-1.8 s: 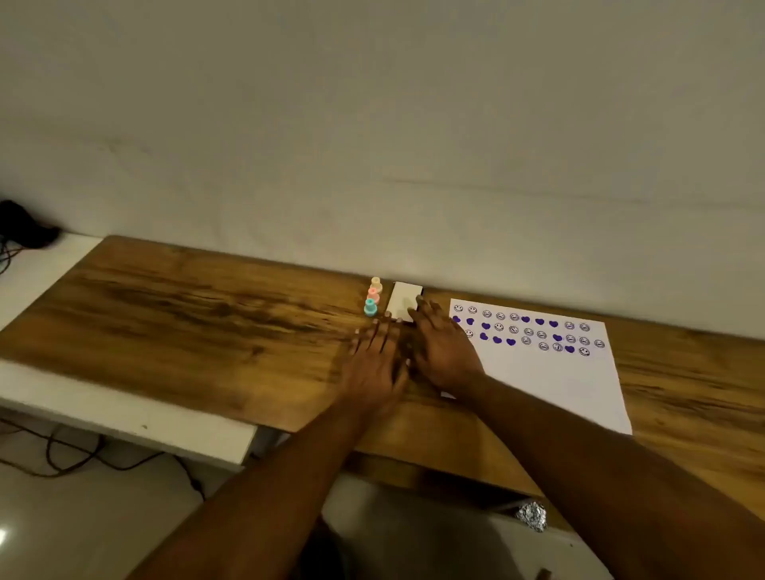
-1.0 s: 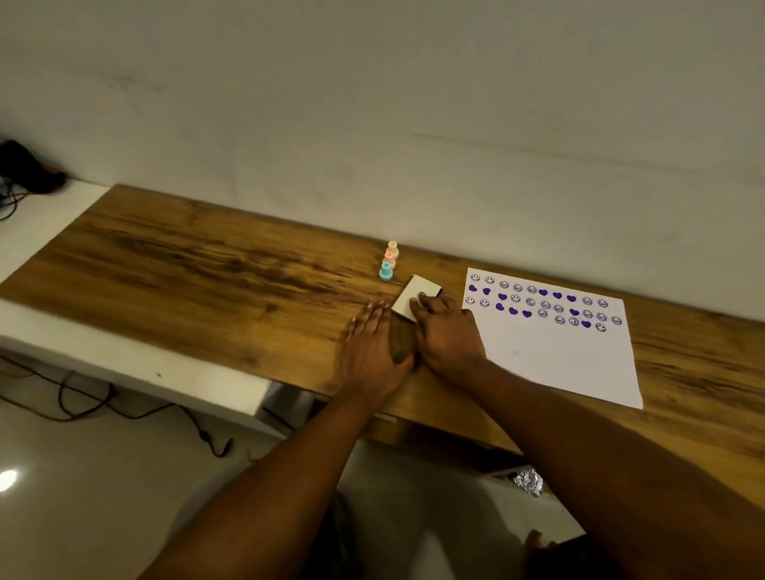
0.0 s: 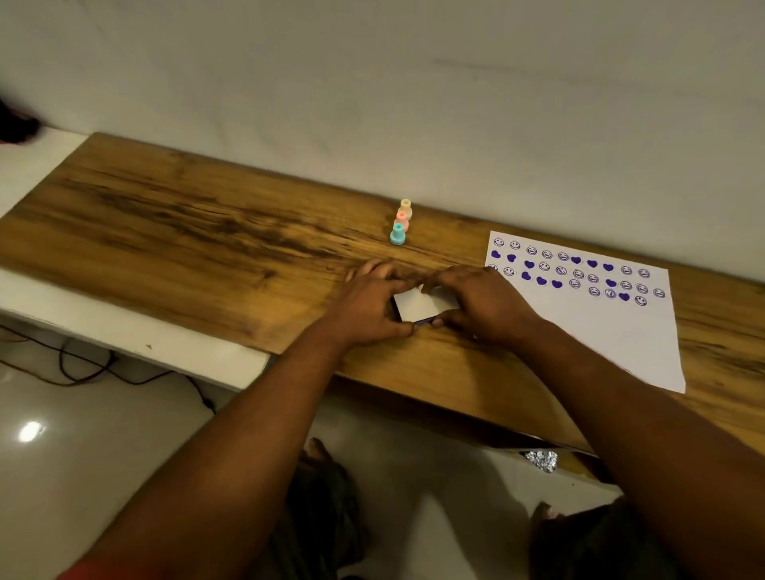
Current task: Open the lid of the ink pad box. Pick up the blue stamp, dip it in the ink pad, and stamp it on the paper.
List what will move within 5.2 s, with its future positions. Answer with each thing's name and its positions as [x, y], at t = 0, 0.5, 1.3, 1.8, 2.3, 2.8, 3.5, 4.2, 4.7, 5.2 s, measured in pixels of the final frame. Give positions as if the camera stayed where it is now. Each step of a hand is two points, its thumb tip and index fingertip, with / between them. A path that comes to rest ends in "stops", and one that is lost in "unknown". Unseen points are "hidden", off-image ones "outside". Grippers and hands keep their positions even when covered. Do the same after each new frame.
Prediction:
blue stamp: [398, 234] [398, 234] [398, 234] [398, 234] [391, 232] [375, 260] [380, 271] [385, 260] [418, 294] [413, 296]
left hand: [415, 326]/[414, 276] [407, 324]/[404, 255] [404, 324]/[395, 256] [405, 323]/[401, 266] [391, 301]/[382, 259] [369, 281]/[356, 251] [377, 285]/[371, 267] [382, 287]/[377, 268] [386, 298]/[384, 262] [408, 326]/[404, 281]
right hand: [432, 321]/[424, 285] [438, 286]/[428, 277] [435, 260]/[435, 251] [432, 264]/[431, 252] [389, 232]/[388, 212] [376, 260]/[372, 246] [379, 272]/[381, 257] [382, 262]/[386, 244] [420, 297]/[421, 277] [415, 298]/[414, 284]

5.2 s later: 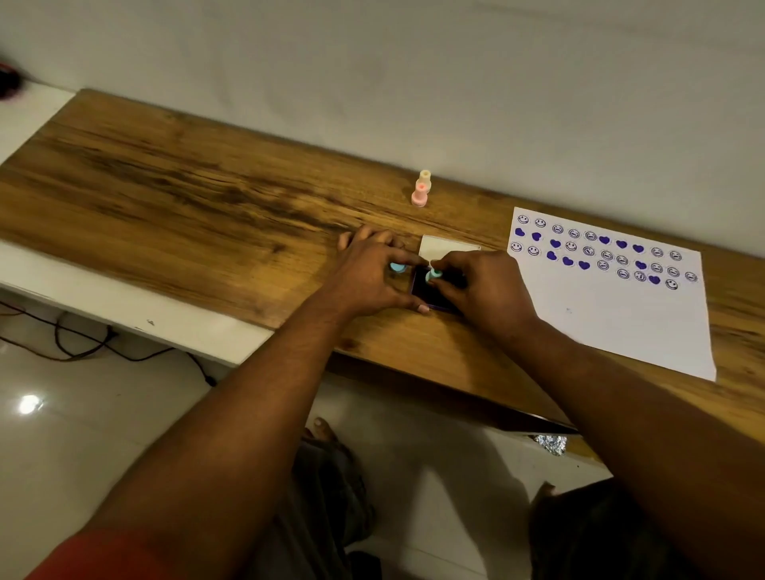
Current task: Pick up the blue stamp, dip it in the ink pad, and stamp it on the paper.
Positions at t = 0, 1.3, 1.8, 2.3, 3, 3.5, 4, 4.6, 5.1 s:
blue stamp: [433, 275] [701, 278] [703, 281] [694, 283] outside [711, 264] [496, 224] [402, 259] [399, 259]
left hand: [429, 306]/[424, 258] [621, 365]/[617, 307] [633, 356]/[623, 312] [632, 354]/[621, 312] [639, 354]/[626, 312] [636, 335]/[633, 282] [419, 278]/[400, 231] [398, 274]/[388, 246] [397, 272]/[387, 252]
right hand: [437, 277]/[435, 262] [700, 285]/[714, 270] [708, 284]/[721, 271] [701, 283]/[710, 270] outside [719, 263]/[719, 265] [502, 225]/[507, 218] [401, 257]/[407, 242] [401, 260]/[399, 243]

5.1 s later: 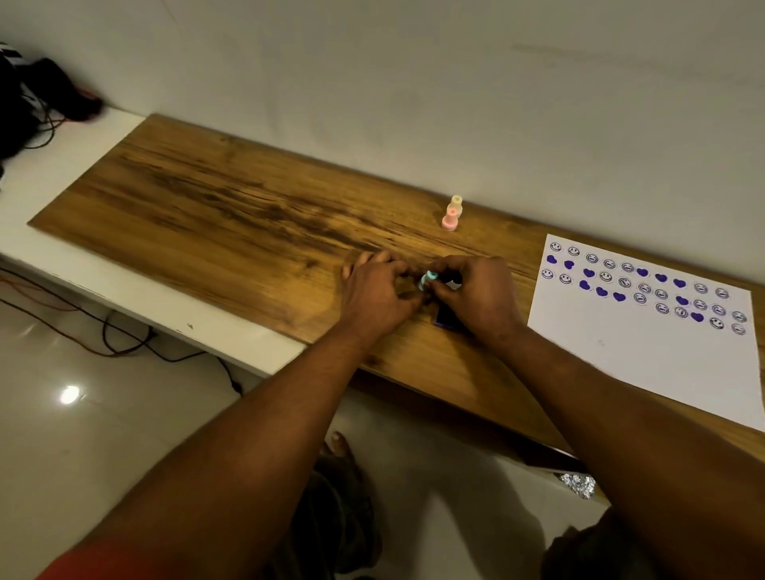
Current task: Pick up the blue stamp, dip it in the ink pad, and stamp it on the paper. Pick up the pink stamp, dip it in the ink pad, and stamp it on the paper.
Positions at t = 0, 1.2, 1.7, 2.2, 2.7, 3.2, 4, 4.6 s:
blue stamp: [428, 280] [418, 276] stops
pink stamp: [451, 219] [451, 219] [451, 219] [451, 215] [457, 219] [497, 249] [490, 279] [467, 305]
pink stamp cap: hidden hidden hidden hidden hidden [487, 252] [450, 239] [434, 247]
left hand: [425, 292]/[416, 272] [419, 294]/[410, 268] [419, 302]/[403, 262] [386, 260]/[390, 230] [409, 237]/[401, 216] [499, 264]/[484, 242] [458, 244]/[449, 234] [443, 252]/[432, 234]
right hand: [430, 281]/[429, 264] [418, 276]/[419, 250] [410, 280]/[413, 248] [449, 215]/[455, 191] [451, 220]/[465, 205] [498, 249]/[503, 236] [491, 278]/[488, 257] [467, 302]/[465, 286]

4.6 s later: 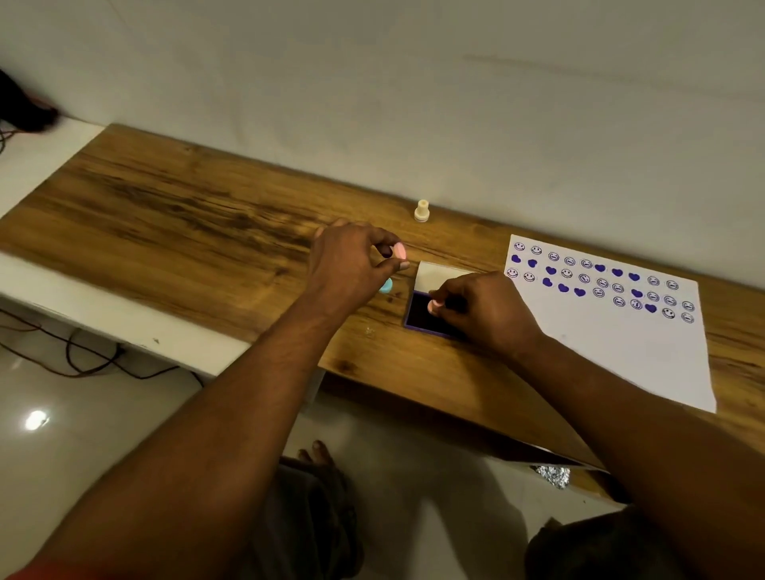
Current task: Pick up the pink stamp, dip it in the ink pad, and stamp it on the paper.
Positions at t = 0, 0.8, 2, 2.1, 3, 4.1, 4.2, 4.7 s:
pink stamp: [436, 306] [473, 282] [516, 274] [514, 277] [512, 279] [553, 272] [543, 274] [531, 276]
pink stamp cap: [399, 251] [433, 238] [511, 349] [510, 349] [511, 352] [519, 282] stops
left hand: [408, 255]/[398, 238] [446, 243]/[433, 230] [520, 357]/[519, 333] [519, 358]/[516, 333] [518, 357]/[516, 333] [533, 287]/[513, 264] stops
right hand: [434, 303]/[433, 287] [472, 282]/[472, 268] [519, 275]/[520, 260] [517, 277]/[519, 264] [515, 274]/[517, 261] [553, 276]/[561, 265] [545, 278]/[552, 265] [533, 281]/[538, 265]

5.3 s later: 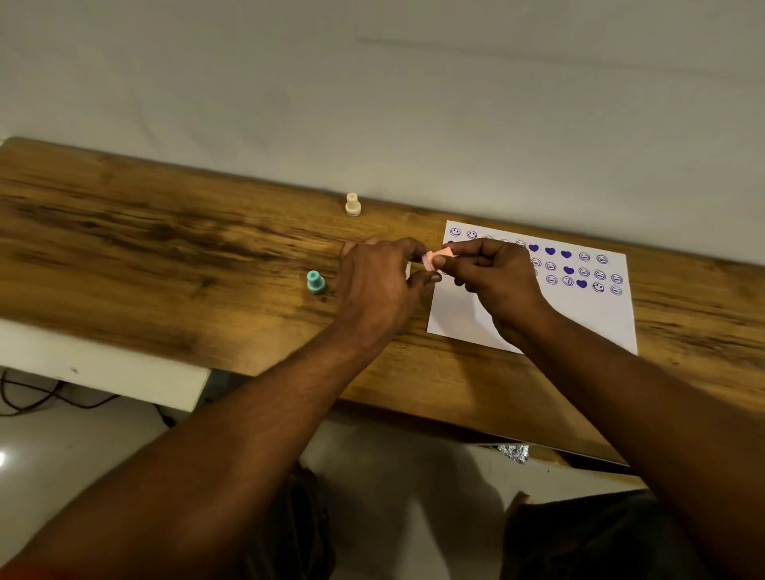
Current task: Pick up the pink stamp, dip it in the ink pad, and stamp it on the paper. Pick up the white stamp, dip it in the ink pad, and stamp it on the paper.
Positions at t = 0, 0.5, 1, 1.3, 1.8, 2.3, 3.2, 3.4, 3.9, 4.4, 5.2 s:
pink stamp: [439, 257] [373, 265] [313, 305] stops
pink stamp cap: [428, 261] [364, 272] hidden hidden hidden hidden hidden hidden hidden hidden hidden
white stamp: [353, 205] [353, 205] [353, 205] [353, 205] [353, 205] [373, 210] [436, 253] [435, 251] [401, 280] [372, 304] [452, 250]
white stamp cap: hidden hidden hidden hidden hidden [364, 215] [427, 255] [424, 253] [330, 219] [311, 218] [356, 220]
left hand: [437, 265]/[424, 247] [367, 281]/[348, 246] [277, 269]/[269, 258] [278, 265]/[268, 251] [281, 242]/[271, 225] [334, 229]/[316, 206] [434, 261]/[417, 247] [428, 256]/[411, 252] [337, 219]/[325, 223] [318, 215]/[306, 219] [364, 221]/[349, 221]
right hand: [439, 261]/[446, 250] [373, 269]/[378, 252] [308, 306]/[307, 284] [303, 308]/[304, 283] [348, 203]/[355, 170] [362, 214]/[371, 196] [438, 249]/[436, 248] [436, 249]/[433, 245] [398, 289]/[396, 266] [369, 304]/[371, 285] [448, 253]/[454, 240]

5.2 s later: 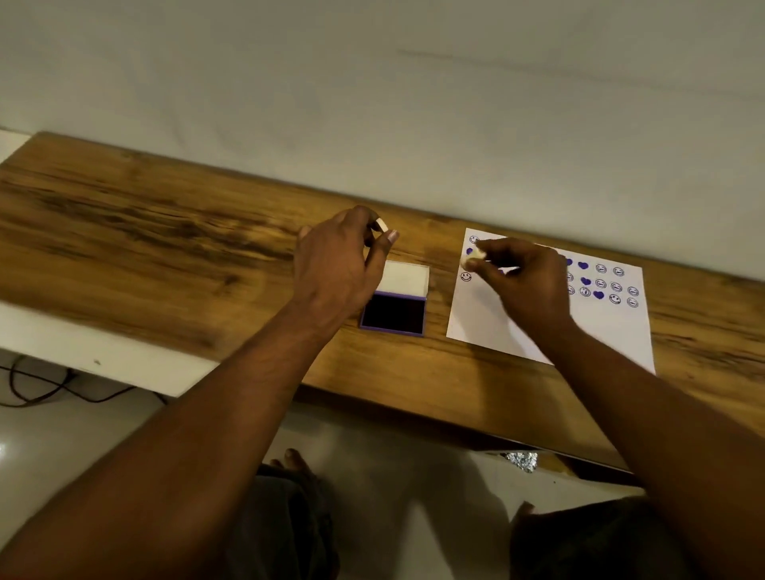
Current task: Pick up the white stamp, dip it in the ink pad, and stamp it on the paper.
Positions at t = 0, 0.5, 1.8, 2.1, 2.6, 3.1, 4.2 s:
white stamp: [473, 257] [495, 265] [482, 274] [484, 275] [537, 231] [519, 240] [466, 256]
white stamp cap: [382, 225] [497, 365] [493, 367] [496, 368] [494, 351] [450, 261] [449, 259]
left hand: [391, 226]/[375, 225] [504, 377]/[494, 347] [500, 375]/[488, 349] [503, 376]/[489, 350] [501, 357]/[490, 330] [460, 266]/[444, 250] [456, 264]/[448, 248]
right hand: [470, 260]/[476, 247] [494, 267]/[498, 248] [482, 280]/[485, 269] [482, 276]/[486, 267] [533, 229]/[544, 223] [520, 243]/[528, 237] [468, 260]/[472, 241]

